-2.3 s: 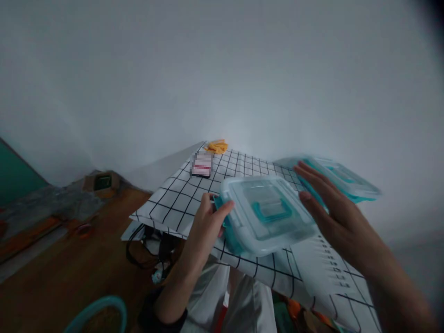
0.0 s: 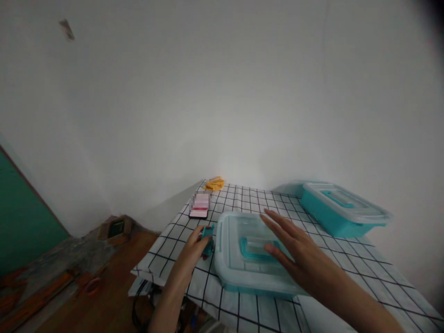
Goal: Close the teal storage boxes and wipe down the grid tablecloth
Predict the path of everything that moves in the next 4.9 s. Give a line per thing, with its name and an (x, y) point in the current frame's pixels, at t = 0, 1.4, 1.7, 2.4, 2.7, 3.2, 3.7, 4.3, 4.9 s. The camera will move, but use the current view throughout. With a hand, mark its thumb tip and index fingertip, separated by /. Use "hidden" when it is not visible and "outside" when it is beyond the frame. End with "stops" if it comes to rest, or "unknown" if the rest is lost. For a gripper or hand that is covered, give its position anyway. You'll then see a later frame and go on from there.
teal storage box with clear lid: (255, 254) (259, 253) (260, 252) (262, 251) (263, 254) (276, 251) (286, 259) (287, 266) (295, 269)
left hand: (214, 234)/(214, 229) (226, 234)/(221, 221) unknown
right hand: (267, 244)/(261, 218) (237, 253)/(230, 227) (237, 253)/(229, 227) (248, 286)/(220, 248) (290, 283)/(250, 268) (268, 300)/(264, 268) (303, 312)/(289, 280) (315, 331)/(299, 319) (304, 324)/(292, 315)

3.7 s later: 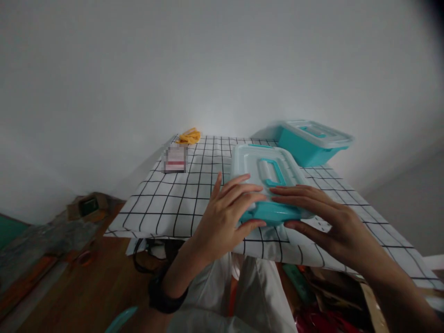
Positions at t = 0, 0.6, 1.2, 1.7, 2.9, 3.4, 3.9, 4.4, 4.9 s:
teal storage box with clear lid: (267, 183) (269, 190) (276, 190) (286, 193) (286, 192) (282, 188) (283, 188) (283, 189) (287, 188)
left hand: (264, 221)/(265, 199) (250, 212)/(266, 202) (252, 211)/(269, 199) (253, 209)/(272, 199) (255, 212)/(273, 199) (256, 214)/(273, 200) (253, 210)/(273, 199) (255, 212)/(270, 196) (252, 208)/(267, 195)
right hand: (283, 222)/(270, 200) (291, 233)/(280, 227) (282, 230)/(272, 227) (286, 229)/(273, 230) (285, 228)/(273, 227) (287, 231)/(280, 222) (289, 228)/(275, 225) (281, 217)/(265, 229) (299, 215)/(304, 199)

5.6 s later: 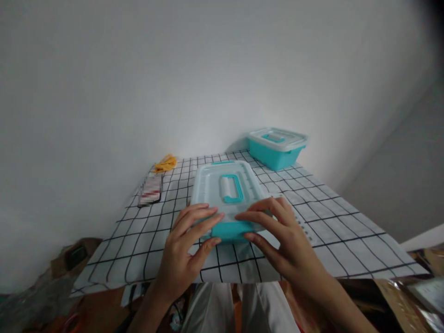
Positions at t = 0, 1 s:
left hand: (217, 234)/(224, 217) (193, 208)/(189, 191)
right hand: (243, 232)/(235, 220) (246, 195)/(241, 184)

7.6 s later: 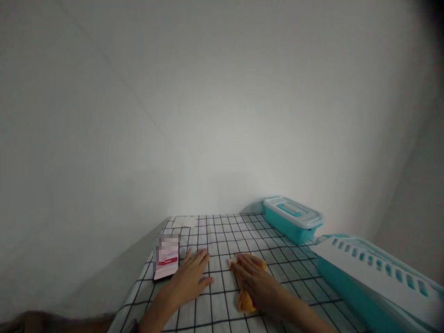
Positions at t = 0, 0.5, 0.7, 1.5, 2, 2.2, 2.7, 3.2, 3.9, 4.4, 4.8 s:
yellow cleaning cloth: (250, 289) (232, 255) (234, 246) (210, 238) (277, 246) (296, 278) (297, 320) outside outside (329, 316) outside
left hand: (212, 279)/(212, 257) (210, 267)/(210, 256) (211, 273)/(211, 257) (203, 262)/(205, 249) (208, 274)/(212, 261) (207, 273)/(212, 260) (206, 269)/(210, 260) (206, 267)/(211, 259) (206, 267)/(211, 257) (207, 268)/(213, 262) (198, 257)/(204, 248)
right hand: (252, 282)/(233, 264) (227, 256)/(217, 243) (227, 248)/(219, 237) (205, 245)/(201, 237) (274, 247)/(268, 243) (295, 282)/(284, 271) (292, 317)/(276, 290) outside/(262, 316) outside (305, 314)/(297, 287) outside

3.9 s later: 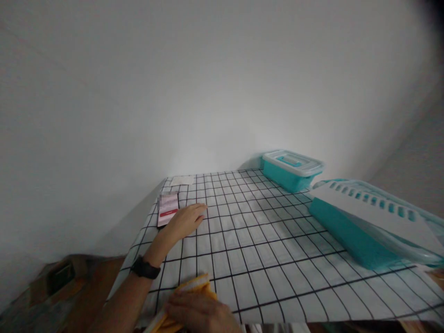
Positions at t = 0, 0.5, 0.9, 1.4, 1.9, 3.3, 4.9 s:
yellow cleaning cloth: (187, 301) (310, 241) (197, 282) (272, 231) (200, 246) (222, 299) (297, 241)
left hand: (202, 215)/(207, 207) (204, 216)/(209, 212) (195, 208)/(201, 201) (171, 196)/(176, 192) (162, 196)/(167, 191) (193, 204)/(198, 197) (203, 215)/(211, 211)
right hand: (169, 328)/(158, 312) (290, 242)/(285, 224) (183, 310)/(159, 295) (252, 234)/(245, 223) (215, 262)/(199, 245) (225, 289)/(211, 267) (298, 254)/(294, 234)

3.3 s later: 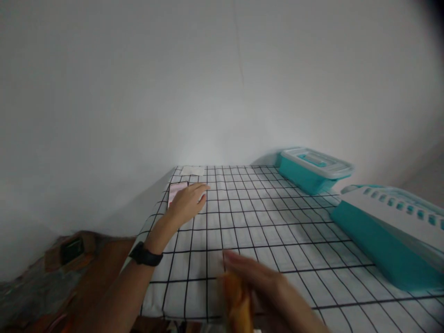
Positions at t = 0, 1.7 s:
yellow cleaning cloth: (237, 301) (319, 247)
left hand: (204, 195)/(210, 189) (214, 208)/(222, 205)
right hand: (240, 291)/(225, 264) (319, 261)/(315, 239)

